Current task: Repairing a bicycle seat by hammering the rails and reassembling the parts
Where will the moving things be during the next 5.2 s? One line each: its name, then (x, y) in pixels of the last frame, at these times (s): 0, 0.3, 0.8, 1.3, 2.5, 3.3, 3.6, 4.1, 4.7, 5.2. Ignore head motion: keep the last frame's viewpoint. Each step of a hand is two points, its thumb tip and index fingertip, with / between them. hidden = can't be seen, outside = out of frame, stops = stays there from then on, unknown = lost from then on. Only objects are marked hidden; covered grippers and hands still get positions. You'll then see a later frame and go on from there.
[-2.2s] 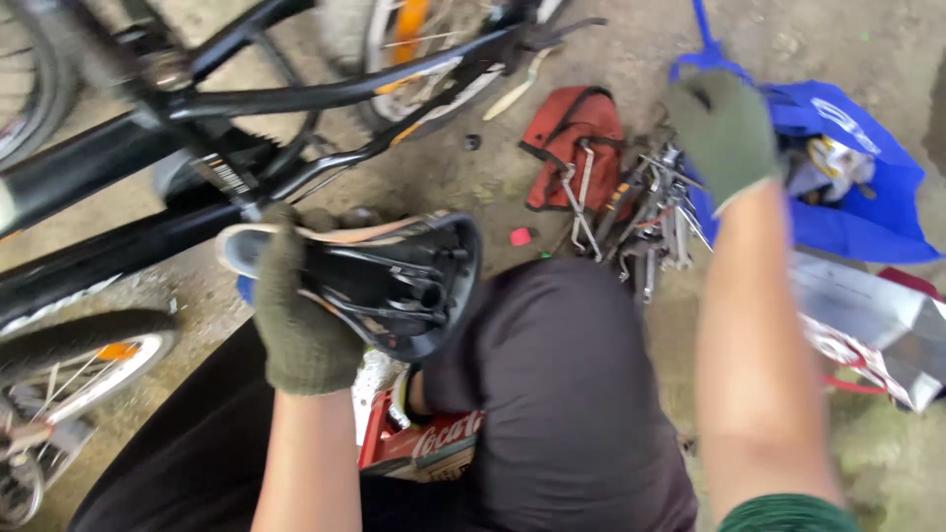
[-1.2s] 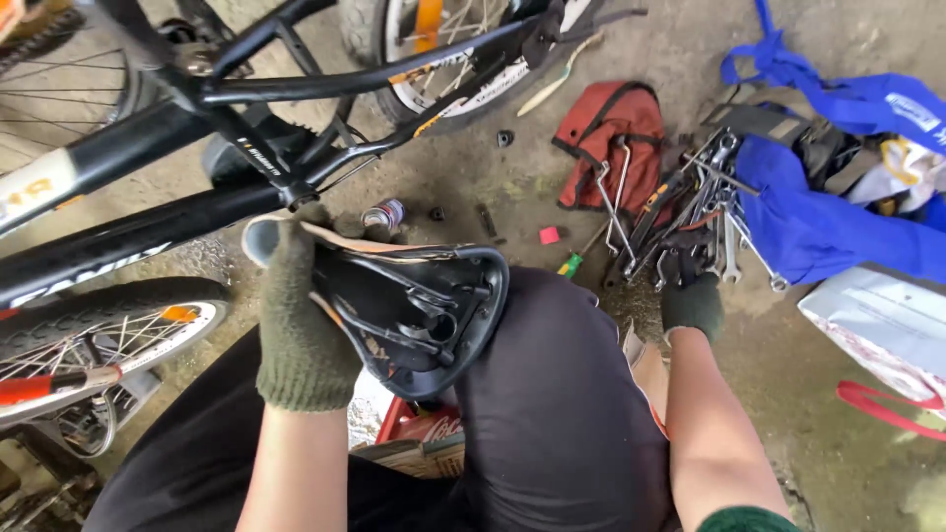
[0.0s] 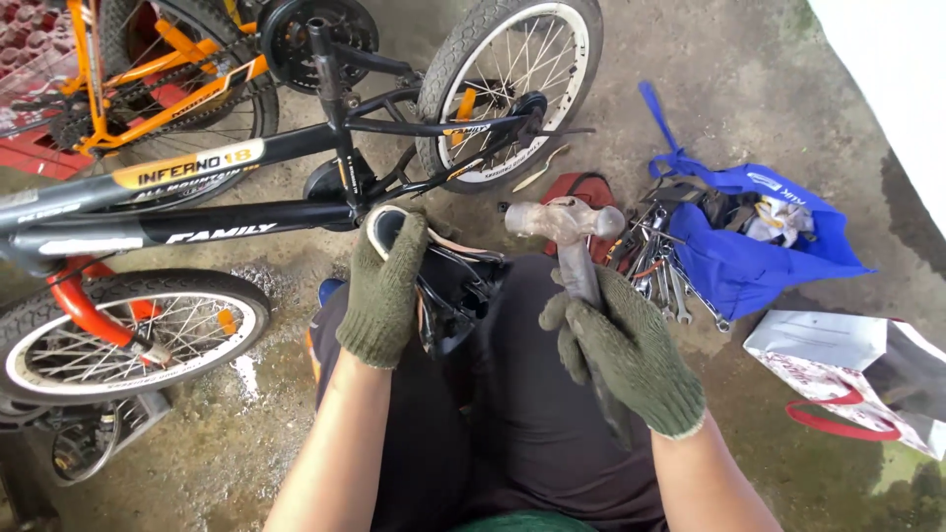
black bicycle seat: (439, 281) (448, 282) (450, 286) (459, 282) (441, 278) (461, 271) (472, 270) (472, 268) (481, 259) (482, 255)
ball-peen hammer: (576, 266) (557, 295) (524, 315) (526, 323) (655, 292) (639, 315) stops
metal seat clamp with bolt: (466, 307) (472, 315) (481, 327) (489, 338) (493, 308) (518, 291) (521, 295) (513, 290) (502, 309) (523, 287)
left hand: (432, 225)/(424, 210) (409, 214)/(411, 210) (429, 224)/(426, 208) (425, 215)/(421, 200) (376, 207)/(384, 212) (401, 192)/(411, 195) (401, 187)/(413, 188) (399, 184)/(417, 183) (410, 180)/(424, 176) (397, 184)/(419, 180)
right hand: (577, 319)/(565, 273) (567, 348)/(550, 323) (535, 355)/(538, 315) (537, 361)/(535, 323) (648, 299)/(666, 285) (508, 306)/(520, 257) (510, 314)/(510, 261) (502, 286)/(508, 272) (480, 311)/(486, 290) (517, 291)/(512, 262)

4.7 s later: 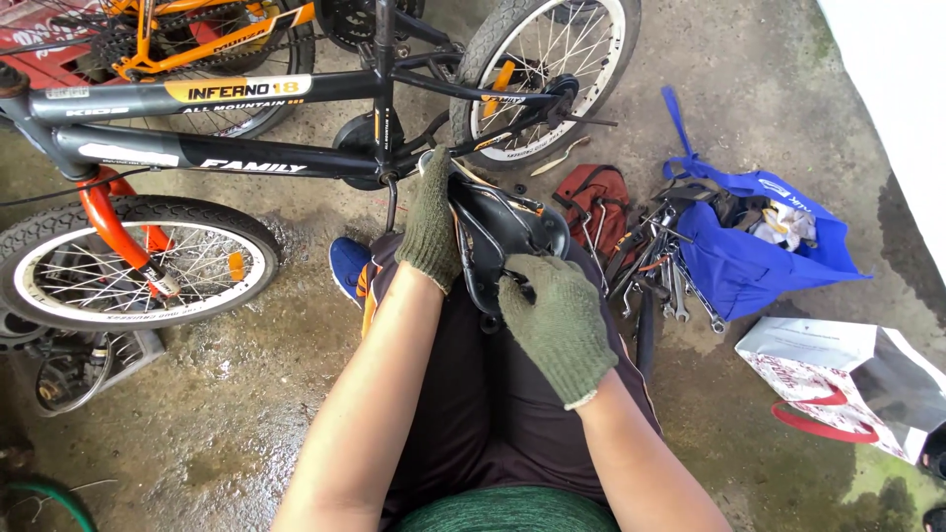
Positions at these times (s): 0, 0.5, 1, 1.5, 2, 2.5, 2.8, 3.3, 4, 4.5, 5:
metal seat clamp with bolt: (520, 284) (547, 260) (525, 274) (522, 265) (513, 254) (510, 253) (513, 256) (516, 259) (514, 252) (524, 263) (520, 263)
left hand: (443, 147)/(451, 149) (425, 152)/(443, 155) (458, 137)/(456, 153) (458, 139)/(452, 155) (449, 141)/(448, 153) (460, 136)/(448, 153) (464, 140)/(453, 152) (466, 141)/(454, 150) (468, 144)/(456, 152) (468, 141)/(452, 150) (457, 151)/(440, 140)
right hand: (499, 284)/(505, 264) (541, 263)/(539, 235) (505, 277)/(515, 249) (513, 269)/(514, 240) (521, 262)/(513, 242) (519, 251)/(512, 236) (514, 264)/(507, 232) (511, 269)/(506, 228) (508, 251)/(520, 222) (516, 270)/(514, 242) (497, 266)/(505, 241)

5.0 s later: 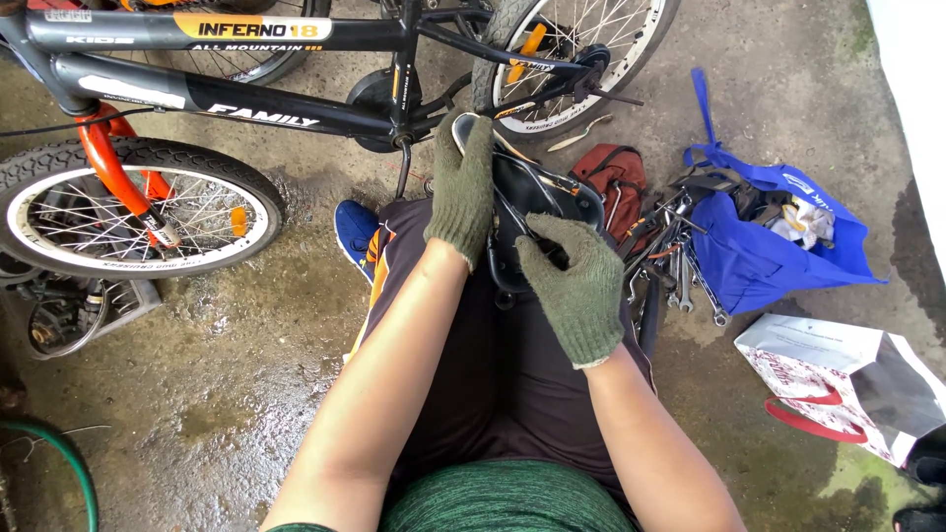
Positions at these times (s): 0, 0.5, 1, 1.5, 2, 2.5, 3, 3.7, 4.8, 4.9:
black bicycle seat: (529, 210) (520, 210) (522, 221) (360, 181) (263, 268) (306, 247) (330, 240) (310, 221) (488, 311) (488, 307)
metal seat clamp with bolt: (544, 245) (532, 242) (507, 248) (488, 253) (473, 256) hidden hidden hidden (528, 231) (528, 230)
left hand: (487, 119)/(467, 107) (503, 242)/(525, 202) (497, 240)/(495, 225) (351, 219)/(344, 189) (256, 324)/(234, 295) (289, 279)/(298, 251) (310, 265)/(319, 250) (302, 242)/(301, 224) (496, 335)/(510, 313) (496, 336)/(508, 314)
right hand: (520, 247)/(531, 221) (508, 243)/(535, 201) (540, 277)/(570, 258) (475, 314)/(466, 298) (470, 245)/(447, 248) (417, 262)/(418, 271) (429, 270)/(426, 273) (413, 212)/(410, 209) (503, 229)/(520, 210) (504, 225)/(523, 205)

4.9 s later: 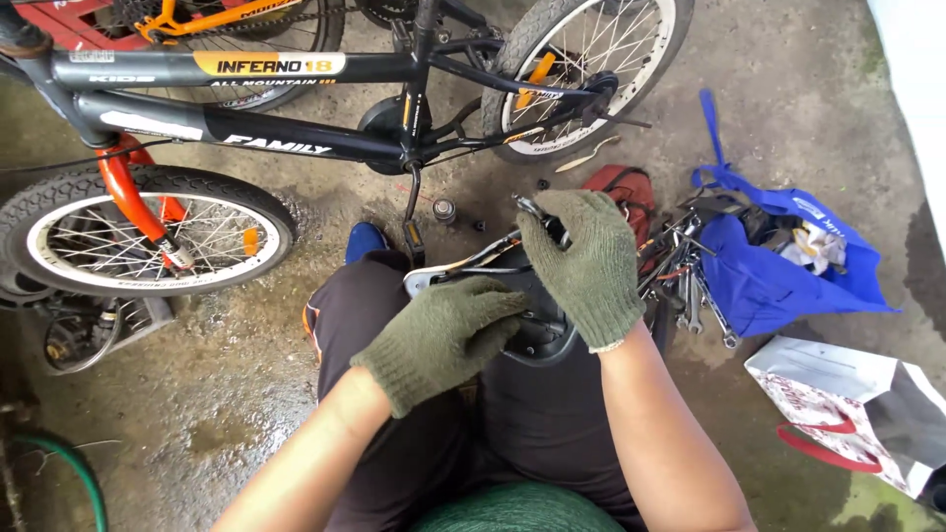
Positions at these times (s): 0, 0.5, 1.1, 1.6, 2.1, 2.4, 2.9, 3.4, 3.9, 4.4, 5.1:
black bicycle seat: (506, 296) (492, 298) (492, 295) (493, 296) (500, 286) (504, 296) (503, 295) (510, 290) (522, 289) (533, 290) (530, 291)
metal seat clamp with bolt: (544, 222) (531, 224) (526, 225) (532, 226) (558, 276) (531, 279) (524, 279) (576, 272) (598, 267) (572, 269) (569, 281)
left hand: (513, 323)/(525, 302) (532, 332)/(542, 321) (519, 321)/(528, 301) (512, 333)/(528, 312) (500, 340)/(515, 306) (511, 332)/(528, 312) (521, 332)/(535, 311) (515, 327)/(530, 307) (545, 331)/(561, 310) (561, 326)/(571, 311) (558, 333)/(572, 312)
right hand: (521, 217)/(539, 197) (508, 222)/(522, 204) (513, 224)/(517, 198) (518, 218)/(520, 190) (534, 281)/(528, 251) (533, 280)/(525, 266) (529, 275)/(525, 262) (554, 281)/(551, 252) (570, 265)/(593, 229) (567, 272)/(569, 255) (580, 289)/(564, 256)

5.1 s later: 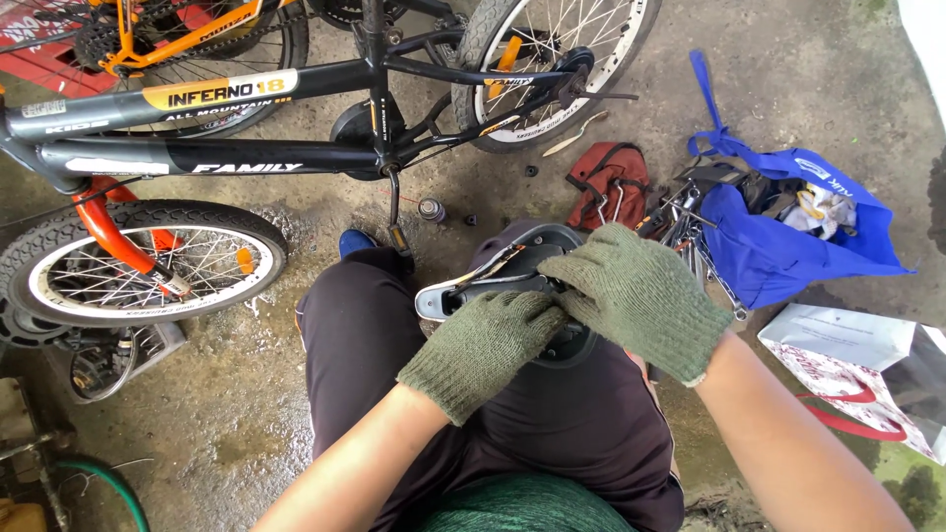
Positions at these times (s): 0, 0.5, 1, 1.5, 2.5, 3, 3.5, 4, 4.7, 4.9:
metal seat clamp with bolt: (553, 282) (562, 282) (552, 280) (544, 286) (533, 281) (534, 277) (538, 272) (537, 270) (575, 283) (564, 290)
left hand: (548, 334)/(562, 311) (546, 336)/(560, 314) (546, 339)/(563, 318) (550, 326)/(543, 311) (534, 333)/(543, 309) (527, 324)/(542, 303) (540, 314)/(549, 300) (544, 317)/(558, 296) (536, 320)/(550, 303) (533, 314)/(542, 302)
right hand: (565, 290)/(545, 257) (564, 292)/(550, 259) (554, 288)/(565, 264) (565, 294)/(551, 267) (542, 287)/(534, 261) (551, 275)/(551, 265) (549, 264)/(549, 258) (548, 265)/(547, 252) (560, 306)/(562, 247) (564, 309)/(551, 260)

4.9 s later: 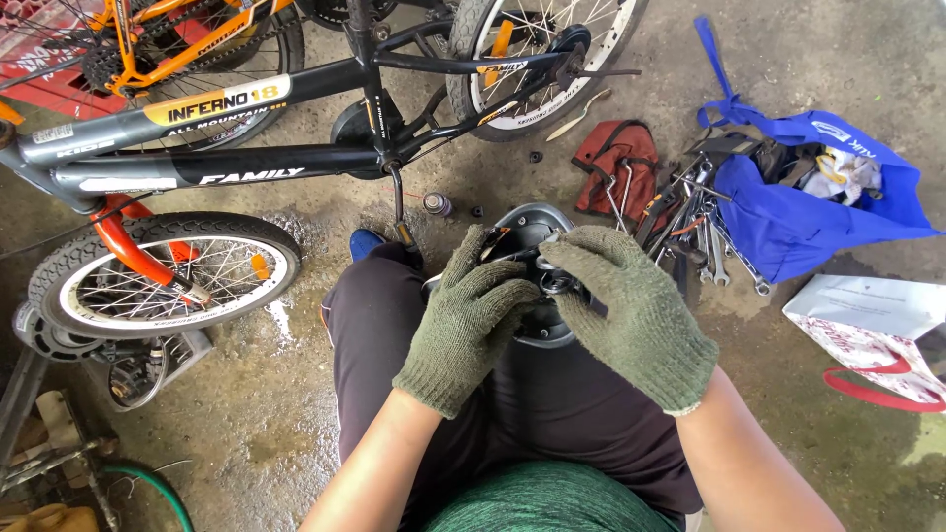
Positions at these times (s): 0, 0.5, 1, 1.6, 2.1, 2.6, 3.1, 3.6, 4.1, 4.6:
metal seat clamp with bolt: (559, 276) (546, 268) (551, 270) (588, 264) (587, 262) (560, 259) (547, 267) (548, 271) (553, 272) (539, 272)
right hand: (560, 296)/(543, 247) (551, 285)/(547, 244) (566, 293)/(549, 246) (575, 285)/(577, 229) (563, 268)/(604, 245) (556, 285)/(552, 259) (555, 284)/(546, 265) (549, 281)/(539, 249) (563, 287)/(550, 248) (555, 288)/(534, 254)

